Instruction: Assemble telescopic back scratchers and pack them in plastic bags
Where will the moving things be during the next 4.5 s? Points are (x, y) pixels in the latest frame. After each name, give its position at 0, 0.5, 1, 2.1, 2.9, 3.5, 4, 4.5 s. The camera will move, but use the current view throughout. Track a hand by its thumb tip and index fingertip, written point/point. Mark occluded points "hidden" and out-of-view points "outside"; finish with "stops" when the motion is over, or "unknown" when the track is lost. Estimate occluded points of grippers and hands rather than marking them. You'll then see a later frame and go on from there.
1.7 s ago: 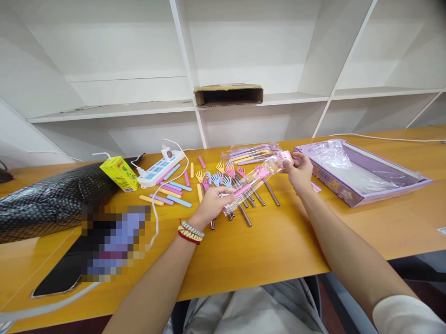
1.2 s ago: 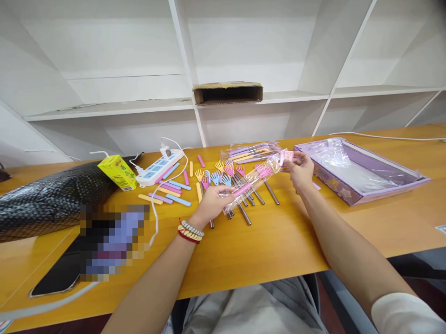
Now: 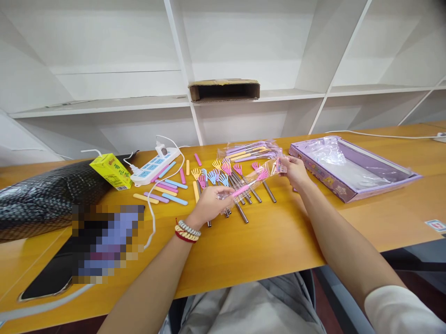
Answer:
pink back scratcher in clear plastic bag: (249, 184) (247, 183) (245, 184) (246, 187) (246, 193) stops
right hand: (279, 158)/(278, 161) (277, 162)/(280, 164) (277, 168)/(277, 163) (276, 165)/(273, 162) (270, 171)/(271, 171) (270, 169)/(269, 172) stops

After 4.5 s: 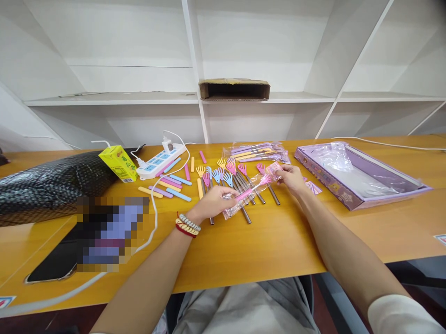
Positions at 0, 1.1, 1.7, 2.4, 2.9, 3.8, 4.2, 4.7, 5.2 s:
pink back scratcher in clear plastic bag: (251, 191) (246, 179) (246, 172) (253, 150) (255, 142) (256, 146) stops
left hand: (238, 202)/(242, 199) (230, 188)/(224, 182) (210, 180)/(212, 175) (224, 150)/(219, 148) (234, 142)/(233, 144) (240, 148)/(239, 150) (242, 146)/(241, 148) (236, 153)/(238, 150) (222, 186)/(222, 180)
right hand: (273, 173)/(273, 172) (275, 166)/(278, 175) (274, 166)/(275, 172) (279, 151)/(277, 155) unknown

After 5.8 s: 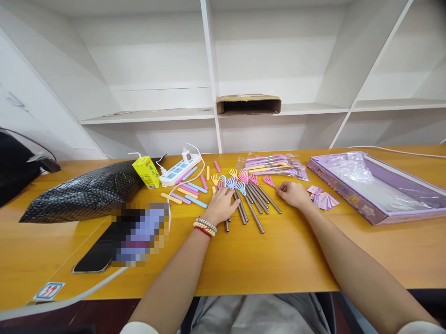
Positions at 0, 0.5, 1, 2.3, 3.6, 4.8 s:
telescopic metal rod with pink claw: (280, 191) (275, 200) (273, 202) (283, 190) (274, 189) (280, 180)
pink handle sleeve: (204, 182) (204, 182) (204, 182) (204, 180) (227, 184) (243, 187)
left hand: (239, 200)/(236, 191) (240, 200)/(237, 192) (238, 198)/(238, 190) (214, 189)/(212, 185) (216, 173)/(216, 175) (235, 188)/(234, 186)
right hand: (278, 190)/(280, 192) (270, 194)/(271, 197) (269, 195)/(268, 196) (275, 183)/(275, 185) (275, 181)/(277, 185) (285, 177)/(286, 176)

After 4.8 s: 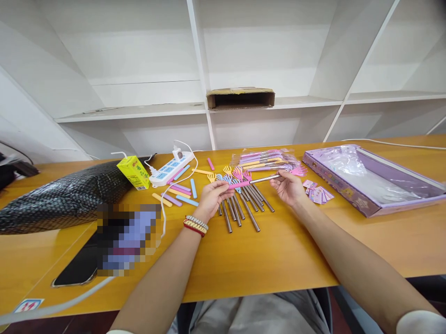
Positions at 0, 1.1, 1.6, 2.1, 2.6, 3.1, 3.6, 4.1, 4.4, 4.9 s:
telescopic metal rod with pink claw: (275, 177) (274, 179) (265, 179) (259, 191) (255, 194) (257, 195) (255, 199) (255, 201) (254, 201) (254, 197)
pink handle sleeve: (238, 185) (233, 192) (217, 185) (218, 194) (227, 197) (231, 199) (231, 204) (236, 205) (237, 205) (233, 199)
left hand: (229, 186)/(228, 184) (232, 190)/(228, 199) (222, 187)/(221, 187) (219, 195)/(219, 196) (230, 198)/(228, 201) (235, 199)/(234, 202) (240, 203)/(224, 213) (243, 205)/(228, 214) (241, 205)/(229, 211) (241, 200)/(237, 199)
right hand: (280, 173)/(281, 172) (277, 178)/(276, 177) (300, 167)/(279, 173) (277, 193)/(269, 188) (265, 197)/(259, 194) (262, 199)/(258, 197) (257, 202)/(251, 201) (254, 203)/(250, 203) (256, 204)/(249, 204) (264, 201)/(258, 194)

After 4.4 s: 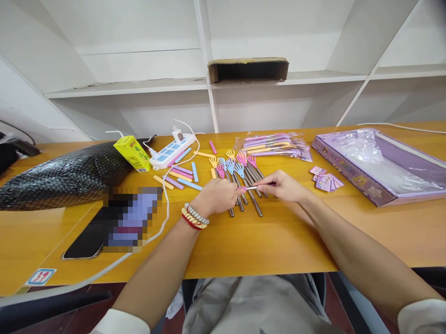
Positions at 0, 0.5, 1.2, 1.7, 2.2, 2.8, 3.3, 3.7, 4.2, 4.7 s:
telescopic metal rod with pink claw: (258, 186) (258, 182) (265, 157) (294, 157) (286, 157) (273, 155) (253, 171) (252, 171) (266, 155) (286, 148)
pink handle sleeve: (240, 190) (236, 184) hidden hidden hidden hidden (209, 186) (208, 184) (193, 169) (178, 155)
left hand: (244, 190)/(231, 196) (244, 185)/(240, 183) (211, 169)/(215, 167) (193, 170)/(199, 166) (196, 169)/(199, 167) (212, 170)/(216, 167) (239, 178)/(240, 179) (248, 178)/(241, 176) (219, 167)/(221, 167) (191, 157)/(190, 154)
right hand: (259, 189)/(253, 189) (269, 186)/(263, 179) (312, 143)/(313, 146) (418, 146)/(415, 150) (402, 149)/(387, 149) (346, 140)/(337, 148) (263, 164)/(258, 171) (262, 167)/(257, 173) (317, 139)/(313, 150) unknown

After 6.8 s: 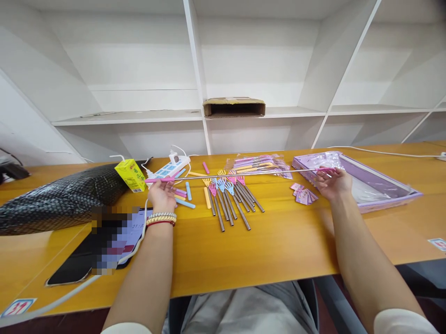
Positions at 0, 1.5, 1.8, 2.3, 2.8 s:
pink handle sleeve: (160, 180) (158, 181) (158, 183) (160, 182) (179, 177)
left hand: (160, 180)/(161, 180) (158, 179)/(160, 179) (159, 176)/(160, 180) (165, 180)/(149, 178) (172, 178)/(177, 178)

